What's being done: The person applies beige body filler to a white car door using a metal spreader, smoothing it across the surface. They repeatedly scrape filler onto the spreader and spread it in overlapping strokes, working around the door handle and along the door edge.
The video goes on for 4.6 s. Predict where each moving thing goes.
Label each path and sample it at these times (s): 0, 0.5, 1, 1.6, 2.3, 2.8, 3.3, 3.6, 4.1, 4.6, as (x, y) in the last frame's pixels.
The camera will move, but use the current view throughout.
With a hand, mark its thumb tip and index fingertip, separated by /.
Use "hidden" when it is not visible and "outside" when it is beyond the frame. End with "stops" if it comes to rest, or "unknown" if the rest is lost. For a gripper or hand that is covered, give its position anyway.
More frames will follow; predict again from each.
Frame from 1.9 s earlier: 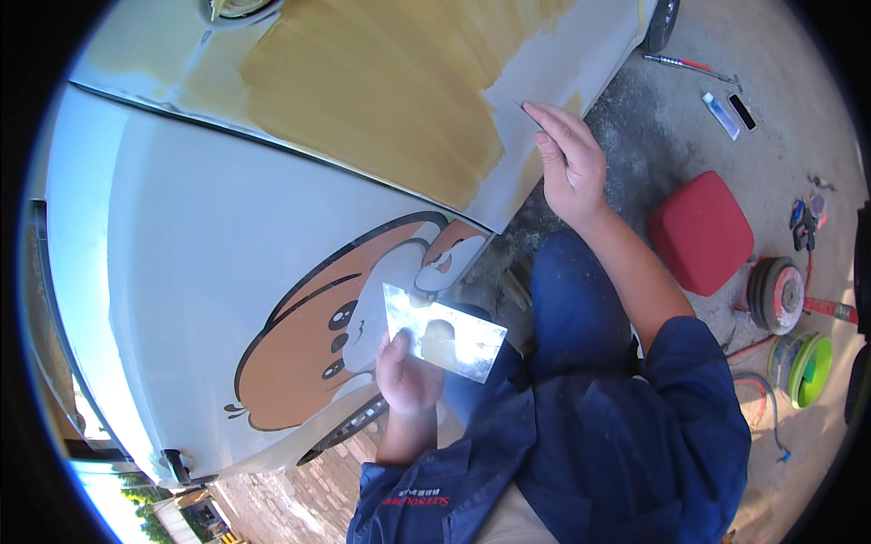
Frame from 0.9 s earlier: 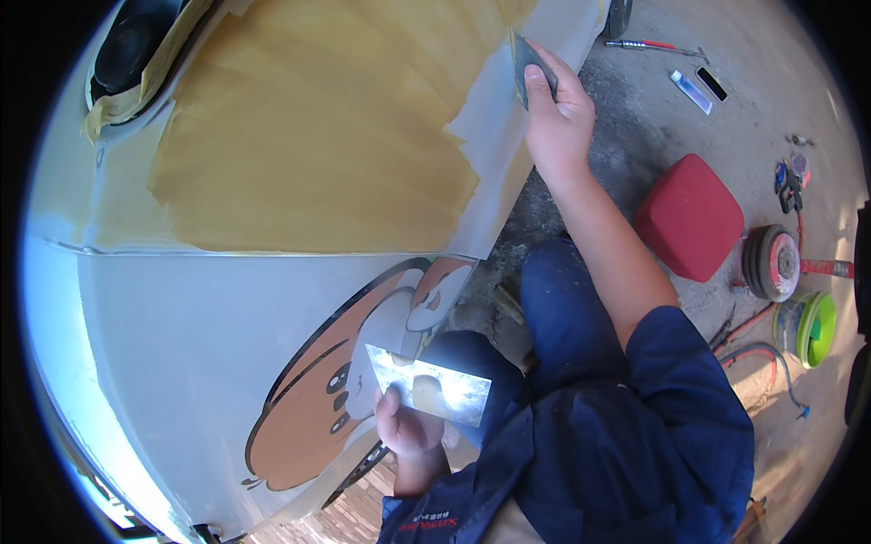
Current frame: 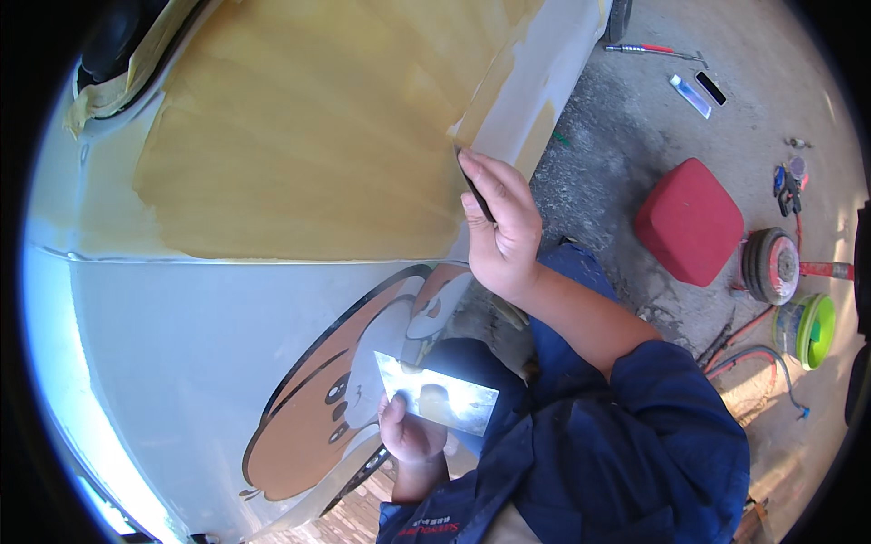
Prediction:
small metal spreader: (475, 188) (530, 70) (444, 221) (437, 214) (443, 238) (532, 78) (482, 176) (468, 215) (483, 189) (523, 280)
wide metal plate with filler: (434, 394) (435, 402) (444, 399) (449, 400) (447, 405) (441, 408) (441, 395) (444, 397) (445, 398) (430, 325)
left hand: (390, 402)/(404, 364) (393, 411)/(404, 372) (398, 405)/(407, 366) (402, 410)/(413, 370) (401, 414)/(409, 374) (395, 420)/(403, 374) (395, 403)/(407, 364) (401, 406)/(410, 364) (402, 412)/(411, 368) (398, 365)/(402, 334)
right hand: (463, 196)/(462, 158) (522, 66)/(519, 37) (438, 222)/(430, 195) (442, 218)/(423, 197) (460, 240)/(445, 218) (527, 80)/(524, 57) (471, 183)/(474, 149) (471, 219)/(464, 194) (478, 192)/(474, 168) (529, 290)/(521, 269)

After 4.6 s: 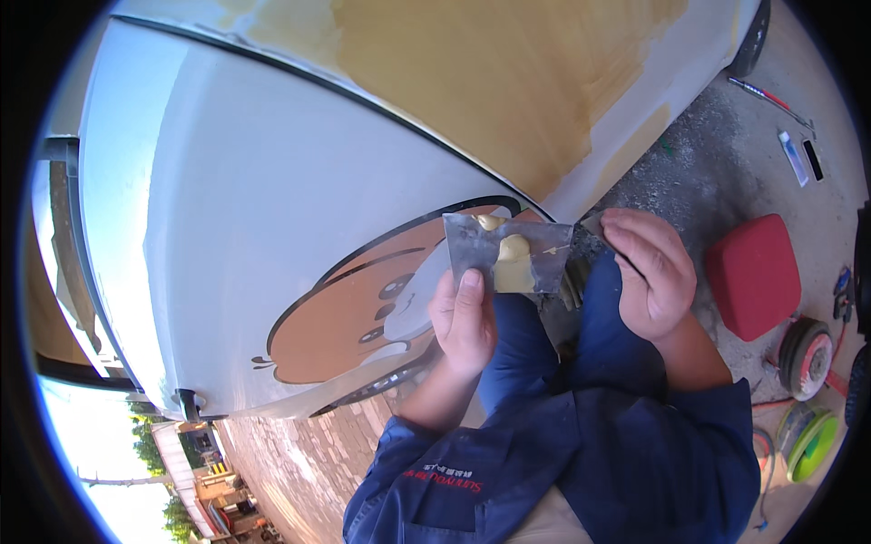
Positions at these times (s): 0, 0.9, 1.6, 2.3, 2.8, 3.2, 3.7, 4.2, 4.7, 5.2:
small metal spreader: (607, 238) (543, 264) (590, 198) (653, 83) (585, 162) (660, 107) (607, 141) (662, 105) (561, 183) (583, 137)
wide metal plate with filler: (508, 253) (496, 255) (399, 294) (447, 292) (454, 297) (448, 301) (444, 302) (444, 308) (456, 311) (453, 319)
left hand: (465, 278)/(479, 252) (474, 294)/(480, 259) (395, 316)/(372, 339) (415, 326)/(410, 292) (421, 327)/(424, 301) (418, 335)/(408, 301) (410, 329)/(409, 300) (411, 340)/(406, 305) (420, 342)/(419, 303) (419, 348)/(420, 311)
right hand: (608, 250)/(609, 226) (538, 292)/(525, 275) (602, 210)/(586, 191) (646, 84)/(650, 60) (569, 162)/(580, 139) (654, 109)/(659, 86) (593, 141)/(606, 114) (660, 103)/(661, 81) (555, 196)/(548, 177) (577, 133)/(580, 105)

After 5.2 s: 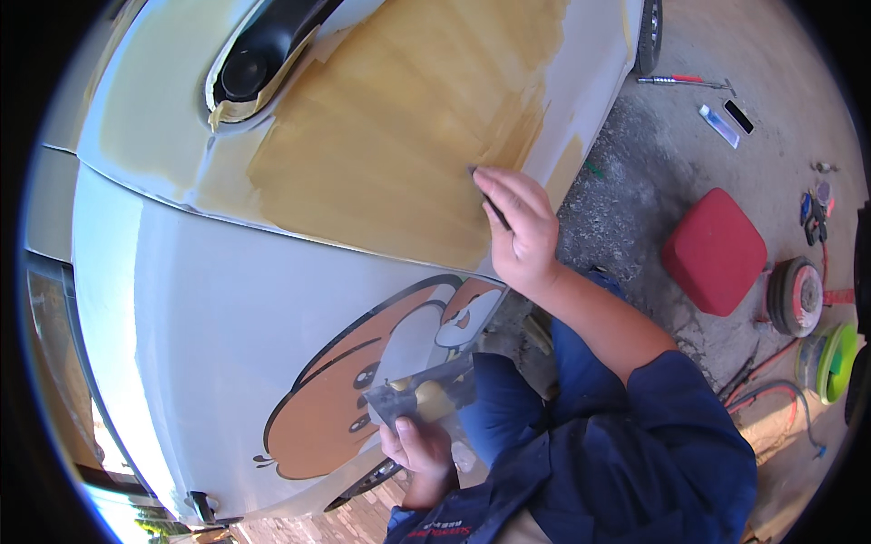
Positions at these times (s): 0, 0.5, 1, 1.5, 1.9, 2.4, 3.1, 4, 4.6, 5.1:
small metal spreader: (491, 203) (581, 79) (528, 47) (393, 157) (275, 154) (282, 185) (295, 143) (388, 169) (344, 148) (335, 118)
wide metal plate with filler: (423, 393) (417, 394) (439, 382) (442, 383) (442, 386) (436, 384) (437, 387) stops
left hand: (399, 425)/(392, 392) (393, 424)/(383, 395) (413, 413)/(407, 381) (415, 411)/(417, 383) (414, 414)/(415, 388) (409, 411)/(412, 386) (410, 412)/(415, 390) (416, 411)/(418, 385) (415, 413)/(418, 389) (414, 416)/(418, 392)
right hand: (486, 200)/(479, 176) (577, 75)/(573, 55) (524, 47)/(515, 19) (428, 173)/(378, 149) (297, 185)/(250, 169) (296, 184)/(248, 164) (319, 190)/(274, 170) (398, 234)/(358, 236) (344, 191)/(303, 181) (353, 159)/(310, 140)

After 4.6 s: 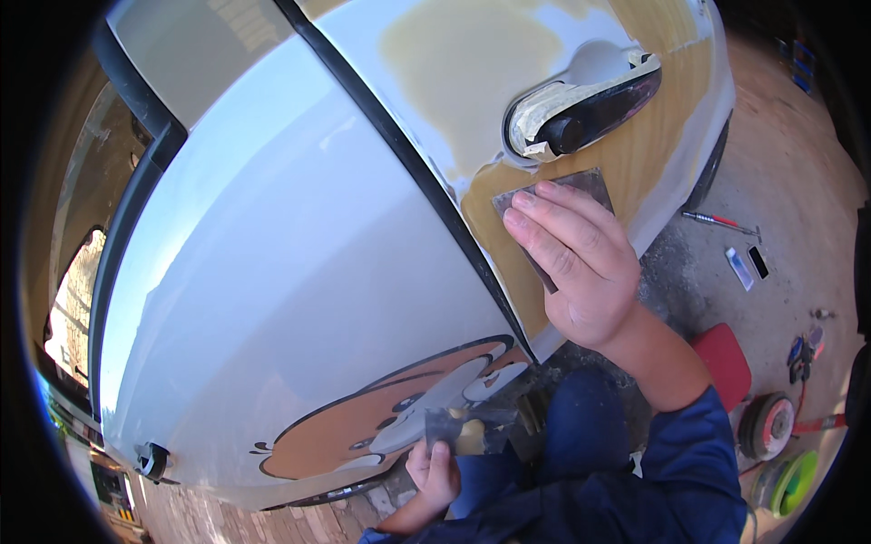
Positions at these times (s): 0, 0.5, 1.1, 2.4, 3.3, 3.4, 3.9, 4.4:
small metal spreader: (551, 212) (560, 188) (537, 202) (550, 296) (556, 285) (562, 291) (557, 276) (501, 211)
wide metal plate with filler: (470, 430) (470, 433) (475, 436) (462, 445) (470, 442) (471, 444) stops
left hand: (437, 448)/(444, 427) (437, 449)/(445, 430) (442, 454)/(449, 433) (432, 464)/(439, 443) (441, 458)/(448, 439) (442, 460)/(448, 441) stops
right hand: (524, 241)/(513, 219) (550, 222)/(542, 194) (522, 240)/(503, 207) (528, 330)/(510, 326) (528, 312)/(513, 315) (537, 321)/(521, 322) (537, 313)/(515, 306) (527, 230)/(488, 201)

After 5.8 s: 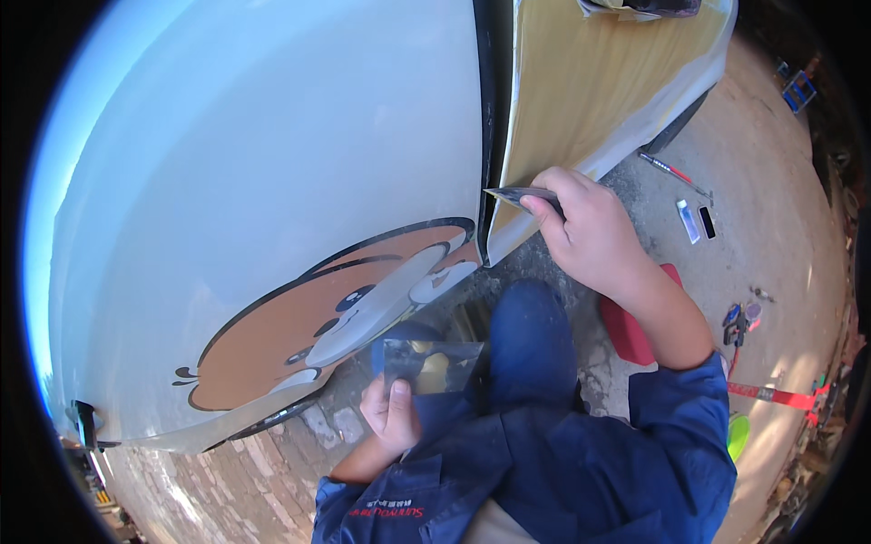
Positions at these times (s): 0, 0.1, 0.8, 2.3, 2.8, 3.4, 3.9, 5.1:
small metal spreader: (527, 200) (524, 205) (546, 243) (572, 308) (582, 316) (537, 291) (496, 308) (550, 253)
wide metal plate with filler: (430, 366) (430, 366) (433, 357) (537, 329) (541, 334) (463, 293) (456, 289) (445, 295)
left hand: (395, 383)/(407, 364) (396, 383)/(408, 363) (394, 373)/(404, 352) (490, 324)/(520, 303) (495, 328)/(525, 307) (428, 325)/(439, 295) (437, 325)/(449, 309) (427, 338)/(412, 299)
right hand: (539, 188)/(549, 182) (529, 206)/(537, 201) (553, 234)/(549, 224) (551, 326)/(545, 294) (555, 326)/(549, 298) (551, 304)/(544, 282) (511, 328)/(492, 305) (555, 245)/(552, 235)

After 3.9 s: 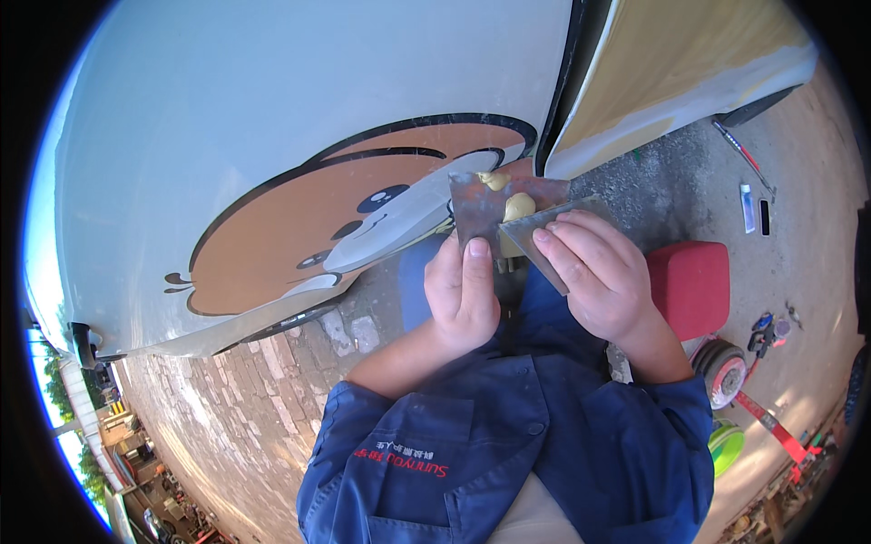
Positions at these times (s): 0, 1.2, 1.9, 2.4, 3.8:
small metal spreader: (547, 238) (609, 193) (628, 187) (601, 211) (528, 196)
wide metal plate with filler: (505, 207) (490, 211) (572, 220) hidden hidden
left hand: (474, 245)/(492, 228) (460, 259)/(449, 208) (537, 214)/(553, 176) unknown
right hand: (560, 266)/(544, 234) (615, 186)/(614, 175) (642, 180)/(635, 173) (615, 200)/(608, 193) (530, 200)/(535, 197)

